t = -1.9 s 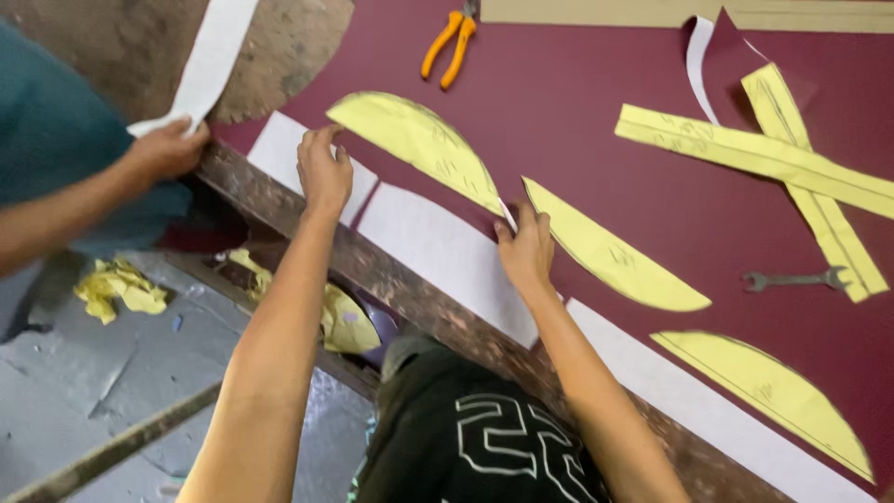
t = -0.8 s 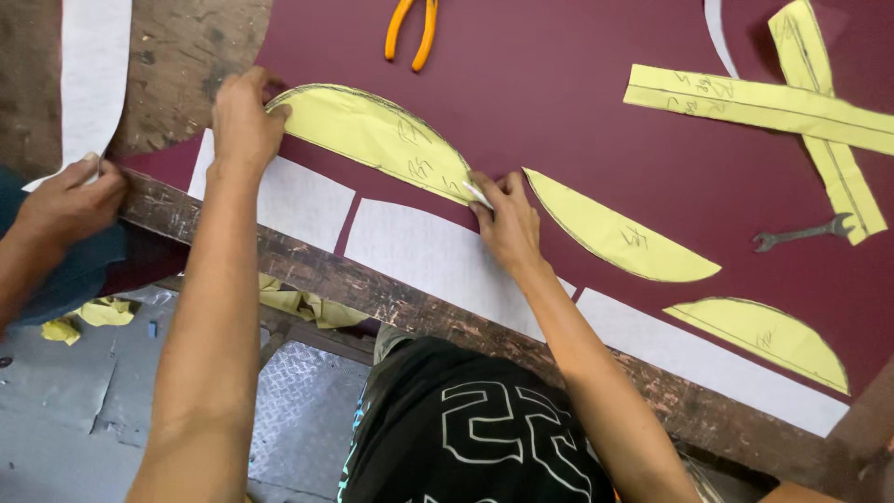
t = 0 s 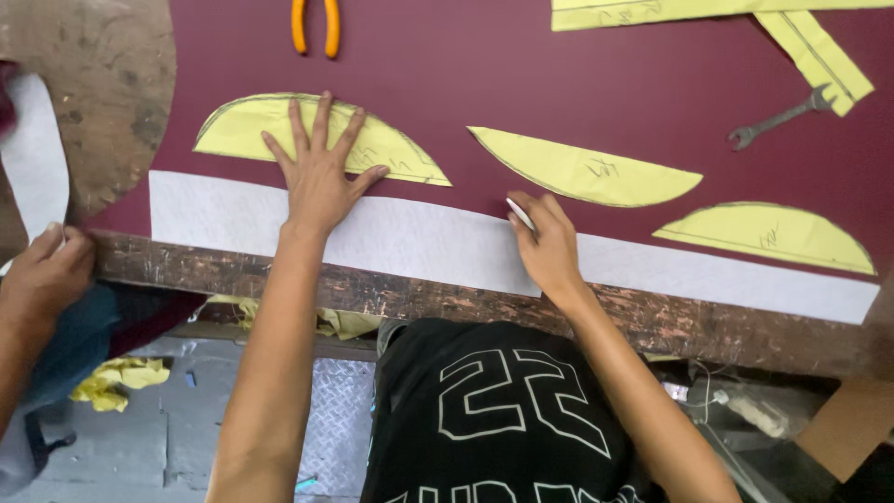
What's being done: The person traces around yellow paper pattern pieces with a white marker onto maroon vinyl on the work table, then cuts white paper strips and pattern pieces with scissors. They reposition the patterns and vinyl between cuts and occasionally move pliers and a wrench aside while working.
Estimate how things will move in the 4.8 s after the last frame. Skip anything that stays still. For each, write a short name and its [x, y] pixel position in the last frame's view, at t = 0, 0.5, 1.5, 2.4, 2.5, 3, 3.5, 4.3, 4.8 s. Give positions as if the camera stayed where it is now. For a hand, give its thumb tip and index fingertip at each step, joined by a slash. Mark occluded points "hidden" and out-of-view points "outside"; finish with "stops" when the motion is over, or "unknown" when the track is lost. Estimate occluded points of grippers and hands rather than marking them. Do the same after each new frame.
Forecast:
white marker: [521, 214] [598, 300] [787, 219] [662, 209] [654, 217] [599, 233] [611, 196] [572, 196] [710, 229]
yellow crescent pattern piece: [585, 170] [585, 170] [585, 170] [585, 170] [585, 170] [585, 170] [566, 183] stops
left hand: [388, 169]/[359, 111] [538, 218]/[552, 185] [597, 188]/[580, 140] [404, 136]/[355, 95] [394, 131]/[341, 84] [406, 145]/[355, 100] [402, 160]/[341, 112] [523, 205]/[518, 162] [526, 204]/[520, 161]
right hand: [513, 217]/[514, 194] [594, 296]/[594, 291] [772, 221]/[778, 207] [650, 211]/[646, 199] [642, 219]/[637, 206] [593, 237]/[589, 222] [598, 209]/[608, 176] [564, 203]/[571, 170] [693, 228]/[711, 208]

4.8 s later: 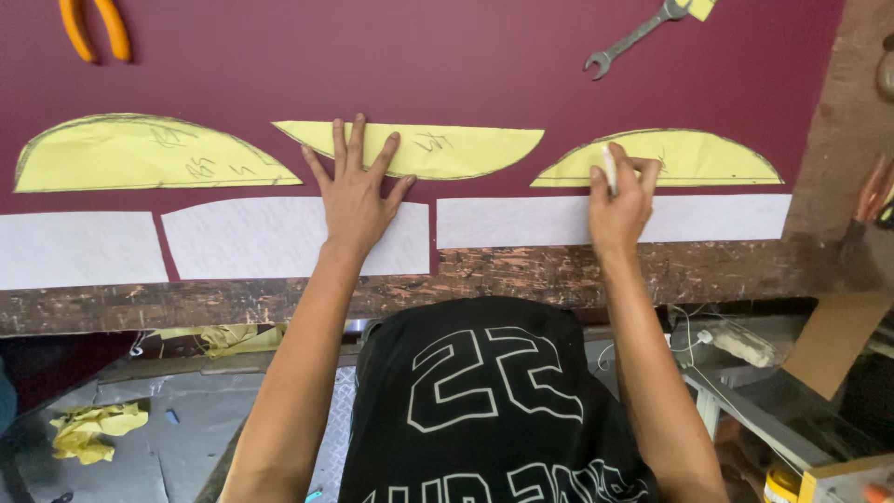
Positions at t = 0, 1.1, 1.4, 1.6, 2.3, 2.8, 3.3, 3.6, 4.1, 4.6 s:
white marker: [610, 169] [588, 211] [584, 215] [587, 218] [638, 255] [822, 183] [815, 168] [880, 195] [856, 215] [672, 217]
red-handled pliers: [869, 204] [869, 204] [869, 204] [869, 204] [869, 204] [869, 204] [869, 204] [869, 204] [833, 192] [614, 211]
left hand: [414, 179]/[397, 136] [271, 175]/[197, 128] [274, 172]/[200, 125] [270, 171]/[199, 124] [463, 206]/[461, 175] [615, 202]/[619, 166] [609, 185]/[591, 149] [559, 219]/[549, 193] [503, 229]/[473, 219] [519, 226]/[463, 230]
right hand: [593, 171]/[608, 147] [584, 207]/[595, 186] [582, 215]/[592, 193] [586, 218]/[595, 197] [613, 253]/[624, 238] [736, 182]/[763, 162] [715, 175]/[731, 155] [794, 196]/[798, 188] [789, 218]/[808, 216] [626, 219]/[616, 196]

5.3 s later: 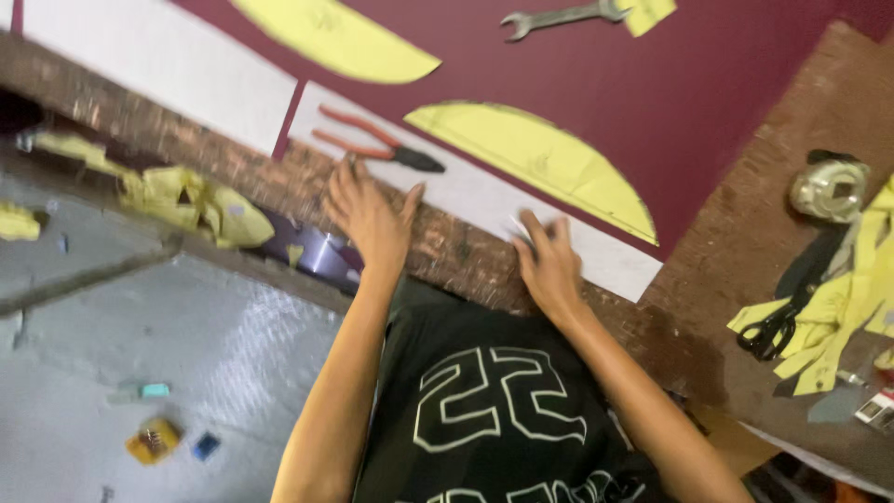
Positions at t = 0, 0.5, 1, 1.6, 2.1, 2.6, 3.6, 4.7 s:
white marker: [520, 231] [663, 306] [747, 233] [731, 262] stops
black scissors: [792, 305] [792, 305] [792, 305] [792, 305] [777, 296] [787, 295] [781, 285] [753, 259]
left hand: [421, 188]/[354, 159] [541, 258]/[569, 244] [562, 274]/[593, 255] [566, 280]/[593, 258] [585, 270]/[597, 238] [581, 266]/[600, 228] [577, 248]/[571, 223] [564, 279]/[592, 225]
right hand: [516, 238]/[521, 211] [635, 298]/[653, 279] [719, 244]/[737, 232] [622, 298]/[641, 272] [712, 316]/[744, 314] [681, 283]/[689, 264] [750, 321]/[756, 319] [757, 308]/[760, 289]

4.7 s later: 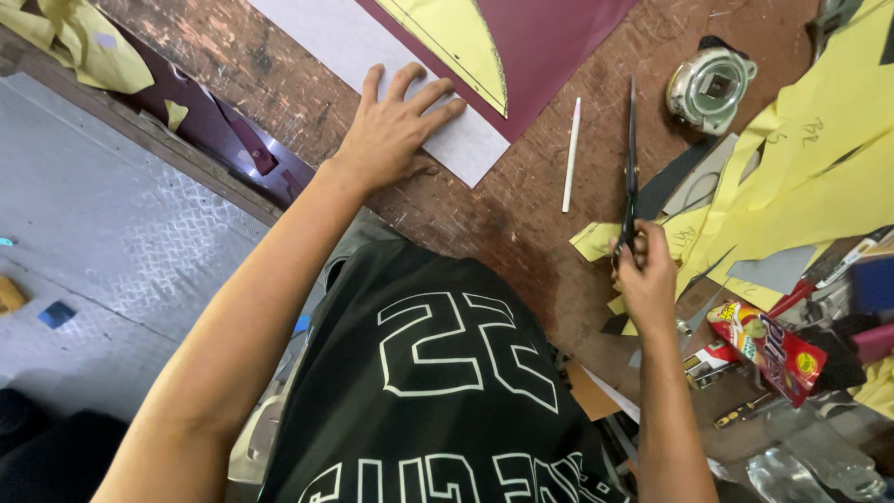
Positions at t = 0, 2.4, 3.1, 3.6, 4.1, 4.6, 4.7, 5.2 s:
steel wrench: hidden hidden [443, 137] [429, 126] stops
black scissors: [630, 189] [623, 164] [623, 164] [623, 161] [623, 188] [571, 218] [568, 214] [564, 203]
right hand: [621, 244]/[631, 226] [476, 199]/[490, 169] [477, 193]/[491, 166] [602, 244]/[630, 220] [623, 251]/[623, 239] [617, 270]/[594, 259] [611, 262]/[590, 251] [609, 255]/[588, 238]

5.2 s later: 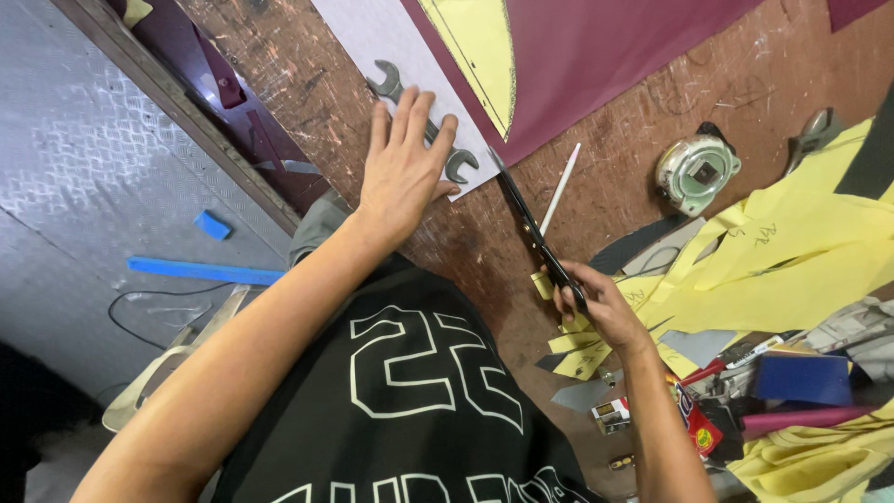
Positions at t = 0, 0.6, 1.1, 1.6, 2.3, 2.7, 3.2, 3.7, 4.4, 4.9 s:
black scissors: [535, 235] [537, 231] [532, 220] [526, 203] [519, 182] [515, 171] [505, 155] [493, 134] [481, 113] [468, 89]
left hand: [453, 193]/[452, 116] [455, 194]/[450, 114] [454, 195]/[443, 103] [457, 195]/[437, 101] [462, 199]/[441, 105] [465, 188]/[437, 93] [420, 150]/[381, 30] [420, 152]/[384, 33] [423, 157]/[388, 39] [427, 154]/[390, 37]
right hand: [562, 294]/[547, 271] [565, 291]/[550, 268] [557, 280]/[544, 258] [554, 265]/[545, 242] [548, 246]/[541, 224] [547, 237]/[538, 216] [536, 221]/[529, 200] [526, 200]/[518, 182] [514, 179]/[507, 164] [502, 157]/[494, 145]

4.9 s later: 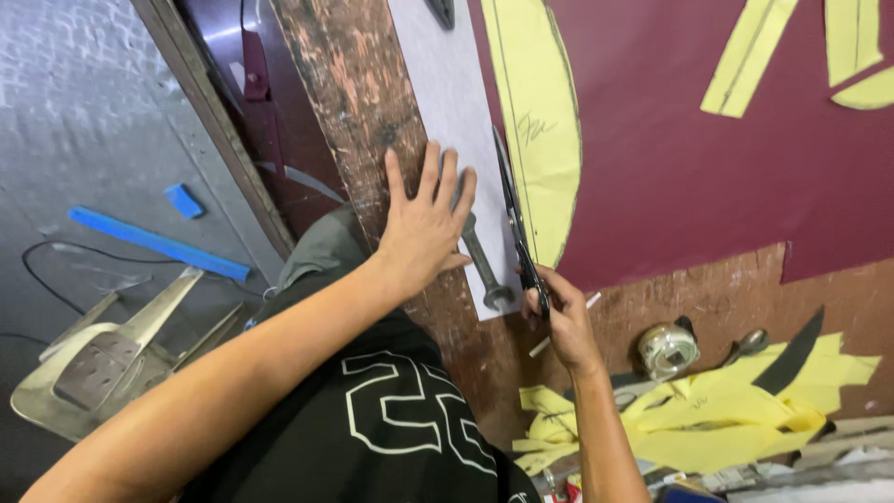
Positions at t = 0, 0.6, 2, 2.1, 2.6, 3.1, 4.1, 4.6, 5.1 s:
black scissors: [518, 231] [513, 216] [502, 167] [502, 164] [504, 145] [493, 128] [490, 80] [491, 78] [482, 42]
left hand: [464, 263]/[469, 169] [445, 148]/[433, 56] [443, 158]/[433, 60] [443, 157]/[435, 59] [449, 127]/[431, 33] [404, 37]/outside [407, 51]/outside [411, 51]/outside [409, 53]/outside
right hand: [526, 288]/[519, 268] [521, 276]/[515, 253] [507, 226]/[503, 208] [508, 224]/[503, 206] [505, 194]/[503, 180] [497, 189]/[497, 171] [493, 143]/[492, 131] [499, 143]/[496, 134] [489, 101]/[484, 100]

